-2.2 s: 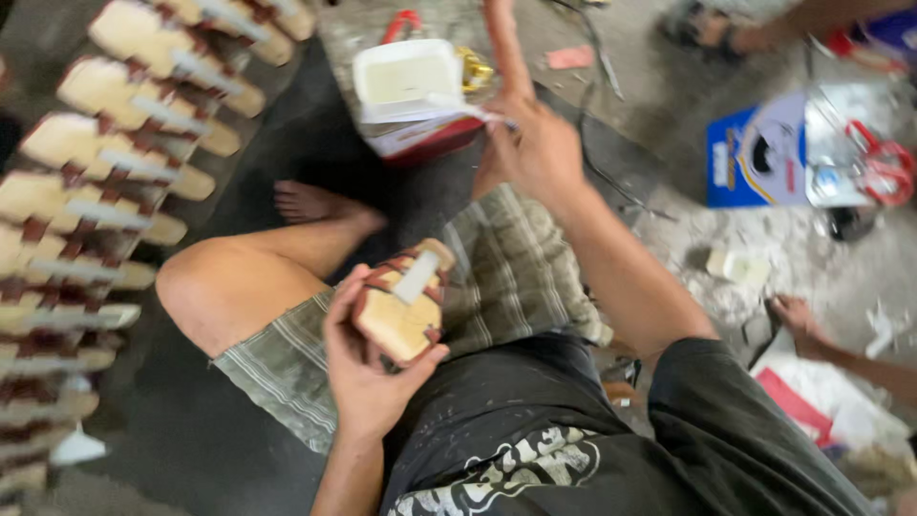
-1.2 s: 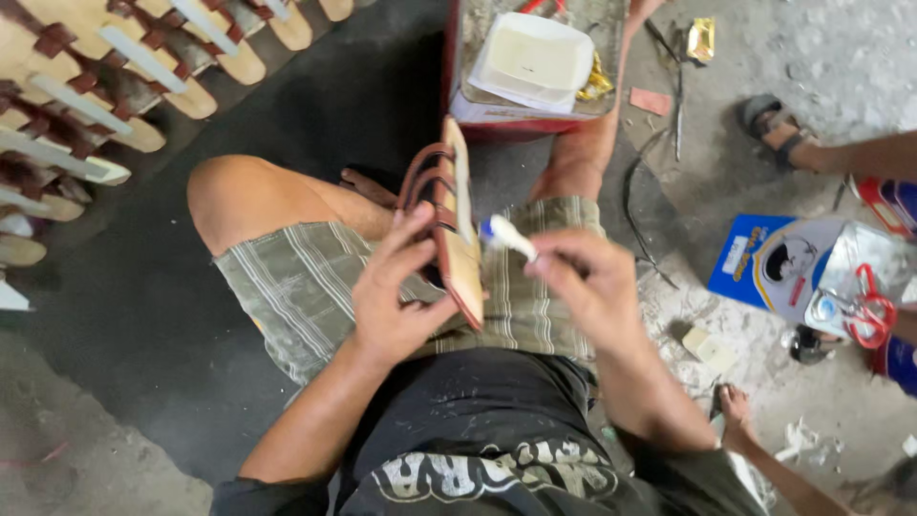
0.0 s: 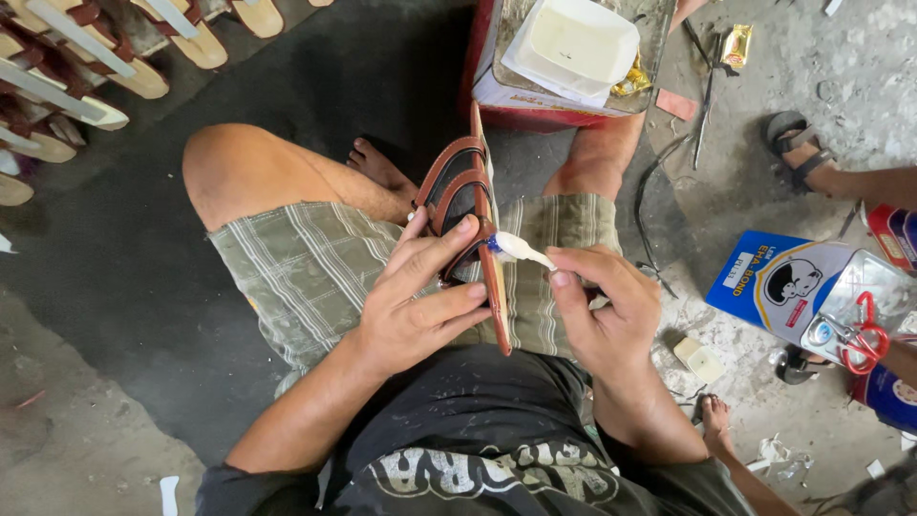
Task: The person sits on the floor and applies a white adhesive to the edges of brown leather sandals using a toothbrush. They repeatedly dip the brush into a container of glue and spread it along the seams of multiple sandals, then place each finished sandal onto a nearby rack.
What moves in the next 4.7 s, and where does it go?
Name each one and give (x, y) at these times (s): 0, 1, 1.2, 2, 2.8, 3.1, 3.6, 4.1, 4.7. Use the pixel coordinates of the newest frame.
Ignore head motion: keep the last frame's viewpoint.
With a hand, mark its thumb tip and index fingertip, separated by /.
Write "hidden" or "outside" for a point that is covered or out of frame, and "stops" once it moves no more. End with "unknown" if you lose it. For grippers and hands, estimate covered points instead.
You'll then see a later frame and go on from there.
white and blue toothbrush: (547, 262) (549, 289) (549, 298) (562, 263) (570, 278) (566, 271) (560, 297) (577, 226) (632, 66)
brown strapped leather sandal: (479, 225) (502, 276) (501, 272) (487, 326) (480, 335) (480, 339) (470, 332) (474, 348) (474, 320)
left hand: (493, 313)/(476, 287) (508, 355)/(483, 247) (507, 351)/(480, 229) (478, 315)/(496, 216) (458, 277)/(484, 193) (461, 273)/(488, 196) (450, 272)/(485, 194) (443, 283)/(488, 215) (452, 300)/(449, 211)
right hand: (559, 270)/(560, 256) (557, 292)/(560, 281) (556, 301)/(561, 288) (567, 265)/(576, 258) (581, 274)/(586, 268) (575, 269)/(580, 262) (570, 292)/(574, 287) (584, 237)/(583, 229) (622, 66)/(622, 50)

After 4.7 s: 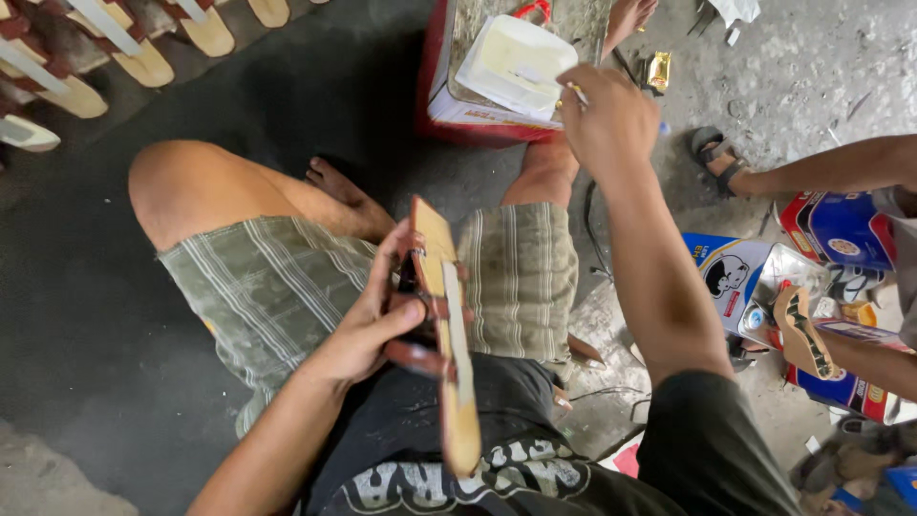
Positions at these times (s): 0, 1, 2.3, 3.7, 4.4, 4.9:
white and blue toothbrush: (576, 90) (498, 258) (520, 296) (532, 313) (522, 189) (571, 59)
brown strapped leather sandal: (441, 327) (446, 293) (433, 288) (382, 224) (387, 164) (382, 210)
left hand: (420, 307)/(413, 221) (437, 284)/(404, 182) (432, 296)/(372, 190) (358, 242)/(269, 144) (388, 232)/(390, 183) (384, 244)/(408, 231)
right hand: (567, 90)/(567, 76) (506, 262)/(504, 250) (525, 295)/(528, 284) (501, 333)/(488, 290) (528, 198)/(526, 176) (560, 60)/(559, 53)

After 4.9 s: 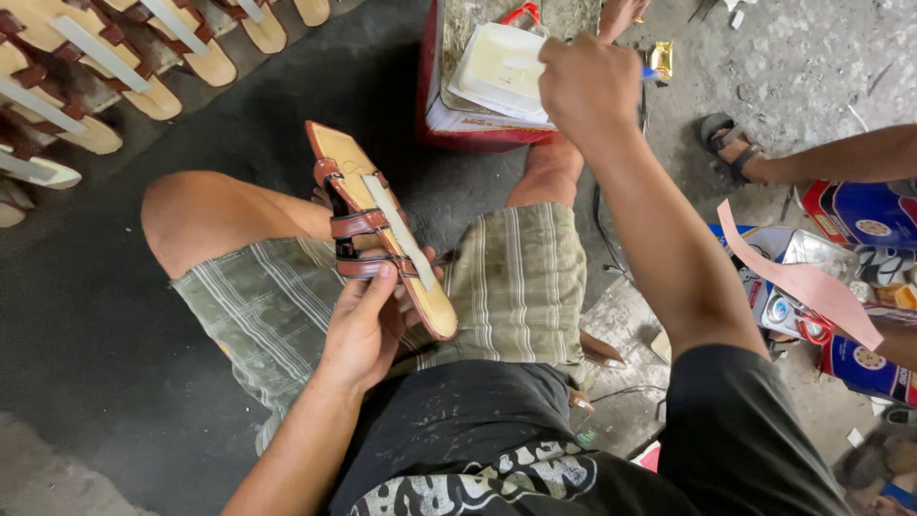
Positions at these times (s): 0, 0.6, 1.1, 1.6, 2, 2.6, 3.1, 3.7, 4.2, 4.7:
white and blue toothbrush: (562, 66) (498, 264) (506, 291) (515, 308) (507, 302) (509, 327) (563, 283) (567, 68) (594, 131) (474, 270)
brown strapped leather sandal: (381, 232) (409, 208) (402, 216) (405, 220) (406, 225) (387, 216) (448, 194) (402, 221) (385, 217) (411, 213)
left hand: (384, 266)/(408, 250) (426, 280)/(431, 268) (427, 285)/(434, 274) (428, 291)/(441, 281) (428, 296)/(440, 283) (409, 281)/(421, 264) (453, 281)/(439, 258) (425, 255)/(351, 197) (401, 256)/(365, 236) (425, 268)/(406, 282)
right hand: (550, 68)/(549, 60) (499, 270)/(496, 255) (513, 291)/(508, 279) (519, 302)/(516, 292) (511, 302)/(509, 293) (511, 324)/(514, 310) (511, 245)/(536, 241) (566, 77)/(560, 63) (582, 136)/(582, 124) (479, 280)/(471, 264)

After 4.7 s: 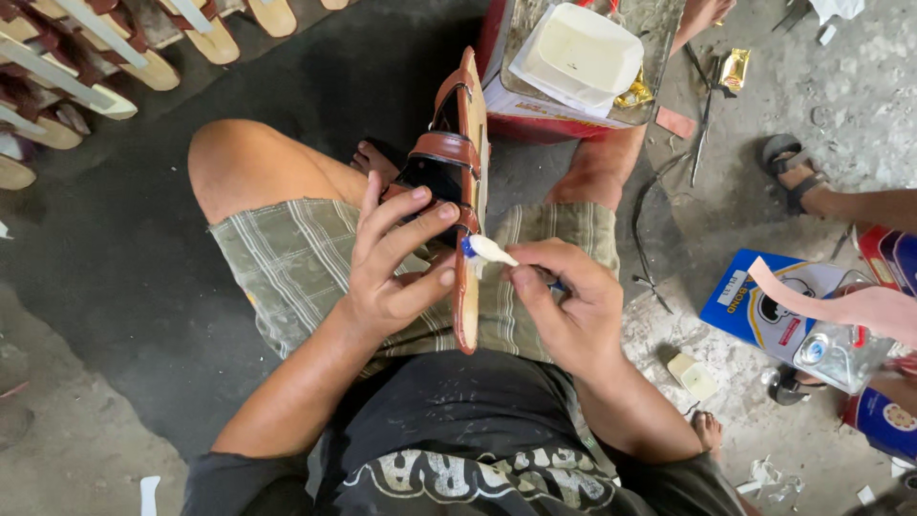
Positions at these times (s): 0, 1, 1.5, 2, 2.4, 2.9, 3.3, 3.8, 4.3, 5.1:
white and blue toothbrush: (516, 264) (538, 274) (547, 242) (556, 256) (559, 269) (547, 279) (559, 271) (554, 308) (636, 62) (542, 282)
brown strapped leather sandal: (461, 198) (479, 249) (485, 295) (481, 306) (476, 302) (471, 301) (471, 303) (476, 287) (475, 281) (474, 256)
left hand: (466, 256)/(448, 267) (479, 293)/(460, 223) (481, 333)/(481, 227) (483, 334)/(477, 209) (479, 318)/(469, 194) (470, 308)/(452, 183) (471, 311)/(453, 188) (471, 298)/(450, 179) (419, 239)/(476, 230) (469, 310)/(454, 180)
right hand: (519, 275)/(514, 258) (541, 277)/(542, 262) (550, 249)/(553, 235) (560, 259)/(565, 250) (561, 269)/(569, 261) (552, 273)/(561, 266) (565, 272)/(571, 265) (558, 315)/(564, 303) (629, 52)/(630, 45) (548, 288)/(545, 274)

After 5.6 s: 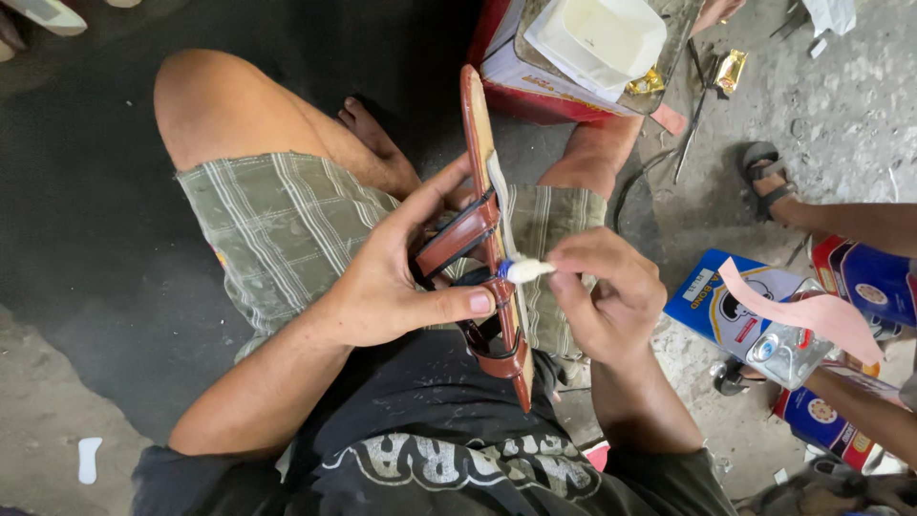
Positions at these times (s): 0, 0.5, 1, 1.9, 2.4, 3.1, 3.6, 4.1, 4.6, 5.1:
white and blue toothbrush: (552, 268) (556, 278) (554, 305) (687, 264) (569, 266) hidden hidden hidden (507, 258) (646, 75)
brown strapped leather sandal: (487, 247) (485, 250) (480, 244) (451, 321) (412, 262) outside outside outside hidden hidden
brown strapped leather sandal: hidden hidden hidden hidden hidden hidden hidden outside (416, 182) (422, 243)
left hand: (483, 305)/(470, 161) (482, 300)/(468, 158) (477, 291)/(467, 152) (433, 250)/(511, 231) (400, 148)/(459, 151) (468, 37)/(442, 12) (467, 41)/(443, 16) (448, 17)/outside (397, 162)/(418, 91) (389, 243)/(385, 180)
right hand: (557, 272)/(563, 263) (564, 277)/(568, 268) (556, 305)/(563, 295) (578, 279)/(620, 248) (510, 260)/(557, 225) outside unknown

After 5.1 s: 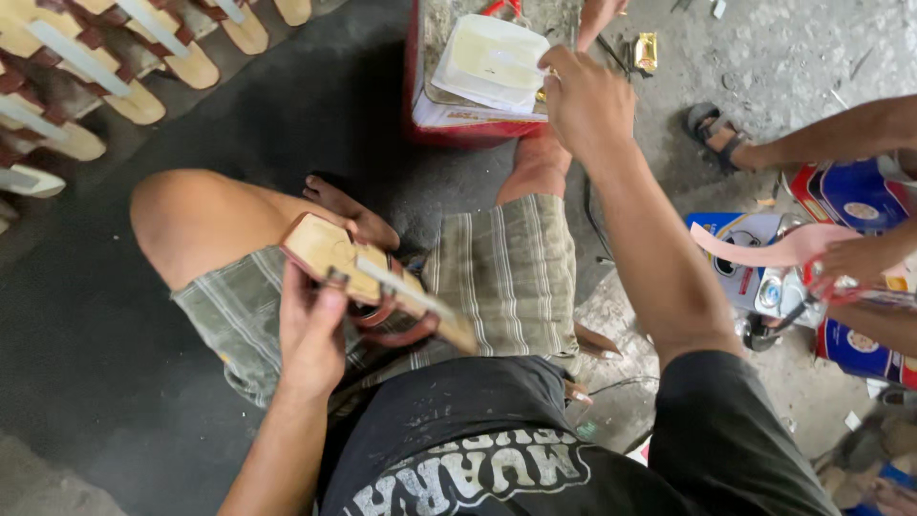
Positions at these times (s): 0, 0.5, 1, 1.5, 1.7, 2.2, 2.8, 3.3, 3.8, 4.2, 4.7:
white and blue toothbrush: (550, 72) (575, 144) (476, 270) (475, 283) (482, 293) (480, 286) (487, 284) (489, 254) (503, 247) (487, 278) (503, 276)
brown strapped leather sandal: (372, 284) (363, 250) (397, 236) (401, 240) (408, 252) (427, 285) (426, 285) (428, 331) (418, 352) stops
left hand: (335, 293)/(327, 236) (399, 295)/(329, 242) (432, 316)/(413, 285) (439, 320)/(410, 290) (441, 326)/(405, 287) (447, 344)/(402, 275) (442, 346)/(397, 242) (411, 335)/(412, 241) (401, 335)/(403, 233) (390, 320)/(390, 223) (394, 306)/(395, 220)
right hand: (552, 82)/(548, 66) (573, 148)/(563, 134) (484, 275)/(478, 260) (481, 288)/(478, 277) (486, 295)/(485, 285) (488, 289)/(488, 282) (491, 282)/(492, 274) (498, 260)/(499, 249) (507, 250)/(507, 239) (491, 274)/(491, 264) (516, 271)/(515, 262)

